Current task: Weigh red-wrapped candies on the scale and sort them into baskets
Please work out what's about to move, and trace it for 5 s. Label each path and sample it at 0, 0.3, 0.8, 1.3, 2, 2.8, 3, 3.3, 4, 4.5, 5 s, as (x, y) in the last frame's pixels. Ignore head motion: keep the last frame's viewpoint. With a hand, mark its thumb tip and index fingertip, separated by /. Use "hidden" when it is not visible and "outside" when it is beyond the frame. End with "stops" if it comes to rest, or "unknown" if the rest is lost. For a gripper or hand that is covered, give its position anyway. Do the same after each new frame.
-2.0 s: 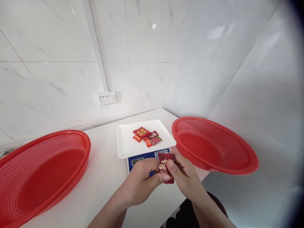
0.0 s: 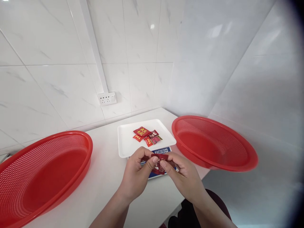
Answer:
dark red candy packet with white cloud label: (159, 163) (161, 159) (163, 162) (163, 162) (165, 165) (134, 144) (119, 138) (121, 140) (130, 145) (135, 150) (134, 150)
small orange-red candy: (149, 142) (149, 142) (149, 142) (149, 142) (149, 142) (149, 142) (149, 142) (147, 142) (143, 148) (139, 151) (143, 157)
left hand: (156, 156)/(153, 162) (166, 164)/(161, 163) (169, 169)/(169, 174) (172, 174)/(164, 182) (170, 168)/(164, 179) (130, 137)/(138, 135) (114, 134)/(119, 130) (116, 135)/(121, 131) (137, 142)/(141, 139) (146, 150)/(148, 143) (146, 151)/(148, 151)
right hand: (161, 161)/(160, 166) (165, 158)/(166, 167) (165, 161)/(165, 172) (166, 162)/(165, 176) (170, 155)/(167, 160) (153, 157)/(145, 155) (152, 144)/(150, 142) (146, 145)/(146, 140) (147, 148)/(147, 141) (148, 154)/(148, 147) (148, 157)/(157, 170)

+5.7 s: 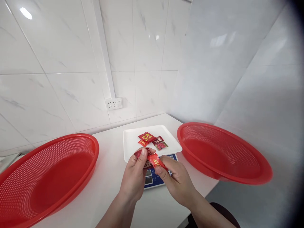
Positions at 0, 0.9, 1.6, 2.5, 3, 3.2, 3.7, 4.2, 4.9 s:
dark red candy packet with white cloud label: (147, 154) (145, 158) (150, 165) (160, 162) (164, 168) (164, 166) (171, 177) (168, 168) (161, 165)
small orange-red candy: (156, 161) (160, 162) (167, 165) hidden hidden hidden hidden hidden hidden
left hand: (145, 148)/(153, 152) (155, 156)/(154, 159) (150, 151)/(155, 152) (166, 164)/(162, 149) (169, 169)/(163, 182) (165, 163)/(160, 176) (170, 167)/(159, 181) (165, 163)/(161, 184) (166, 160)/(168, 179)
right hand: (157, 165)/(161, 177) (159, 165)/(163, 176) (168, 156)/(171, 169) (168, 155)/(171, 164) (168, 154)/(175, 167) (170, 153)/(178, 168) (173, 162)/(179, 177) (174, 158)/(173, 174) (169, 164)/(166, 177)

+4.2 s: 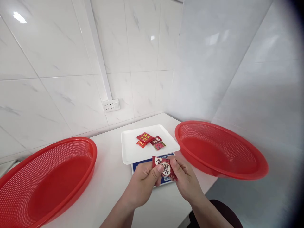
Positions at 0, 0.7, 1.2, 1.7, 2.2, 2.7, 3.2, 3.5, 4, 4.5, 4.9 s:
dark red candy packet with white cloud label: (164, 168) (158, 165) (159, 172) (162, 179) (162, 171) (165, 165) (165, 157) (163, 154) (163, 157) (167, 175) (171, 171)
left hand: (161, 163)/(157, 185) (162, 161)/(164, 179) (156, 157)/(156, 174) (158, 161)/(151, 176) (160, 164)/(158, 179) (173, 176)/(171, 184) (165, 166)/(162, 178) (159, 161)/(158, 174) (160, 162)/(160, 175) (167, 177)/(160, 194) (167, 171)/(164, 181)
right hand: (170, 158)/(170, 173) (165, 164)/(162, 177) (163, 172)/(165, 187) (162, 170)/(169, 184) (165, 170)/(168, 185) (166, 169)/(170, 183) (168, 162)/(166, 178) (164, 164)/(161, 175) (166, 168)/(162, 182) (180, 182)/(166, 195) (172, 164)/(172, 179)

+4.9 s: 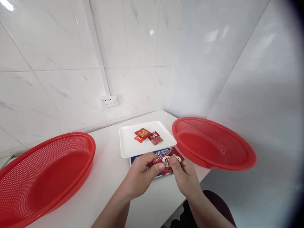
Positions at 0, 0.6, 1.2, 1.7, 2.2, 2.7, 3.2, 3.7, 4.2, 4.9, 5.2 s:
dark red candy packet with white cloud label: (167, 161) (165, 159) (165, 154) (158, 155) (163, 170) (162, 171) (159, 173) (159, 164) (160, 168) (161, 166) (157, 161)
left hand: (164, 161)/(161, 171) (161, 160)/(158, 173) (154, 155)/(157, 164) (149, 150)/(151, 158) (157, 157)/(154, 167) (162, 164)/(159, 169) (159, 160)/(153, 166) (158, 156)/(155, 161) (158, 160)/(156, 165) (158, 160)/(154, 162) (151, 154)/(148, 158)
right hand: (169, 155)/(168, 169) (170, 155)/(170, 167) (171, 155)/(168, 168) (161, 157)/(159, 166) (161, 156)/(161, 167) (162, 158)/(165, 170) (161, 161)/(160, 171) (162, 155)/(163, 162) (165, 161)/(166, 168) (163, 159)/(164, 165) (159, 160)/(158, 159)

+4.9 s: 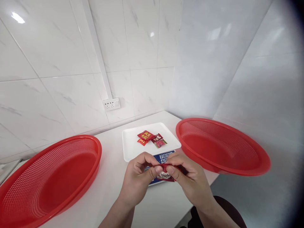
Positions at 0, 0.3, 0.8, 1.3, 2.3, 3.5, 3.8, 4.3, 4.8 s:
dark red candy packet with white cloud label: (165, 174) (160, 167) (159, 169) (150, 145) (147, 150) (148, 150) (148, 141) (137, 143) (81, 186)
red candy packet with yellow lettering: (146, 135) (146, 135) (146, 135) (146, 135) (139, 132) (73, 160) (76, 163) stops
small orange-red candy: (142, 141) (142, 141) (142, 141) (142, 141) (142, 141) (142, 141) (142, 141) (137, 142) (94, 154)
left hand: (162, 167)/(158, 168) (154, 160)/(151, 163) (155, 161)/(154, 167) (119, 139)/(121, 137) (128, 138)/(127, 136) (88, 155)/(74, 153) (114, 159)/(99, 150) (128, 162)/(125, 152) (132, 164)/(134, 164)
right hand: (167, 165)/(168, 171) (163, 166)/(161, 164) (157, 170)/(163, 179) (152, 143)/(153, 147) (138, 137)/(137, 128) (147, 154)/(143, 144) (147, 144)/(144, 139) (137, 144)/(135, 143) (131, 133)/(132, 122)

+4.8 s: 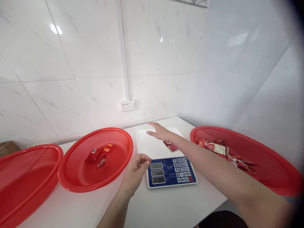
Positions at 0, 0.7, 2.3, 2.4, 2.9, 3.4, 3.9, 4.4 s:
maroon and pink candy packet: (170, 145) (168, 142) (109, 158) stops
large maroon and cream snack packet: (219, 149) (219, 149) (217, 144) (216, 142) (199, 130) (154, 143) (161, 147) (156, 141)
left hand: (150, 160)/(152, 161) (151, 160)/(152, 161) (168, 153)/(164, 150) (166, 152)/(164, 150) (167, 151)/(164, 147) (154, 144)/(146, 137) (155, 153)/(161, 148) (152, 148)/(149, 137)
right hand: (147, 133)/(148, 123) (164, 143)/(167, 143) (218, 144)/(218, 139) (219, 142)/(219, 139) (203, 134)/(202, 130) (170, 135)/(169, 133) (161, 142)/(159, 139) (193, 137)/(192, 128)

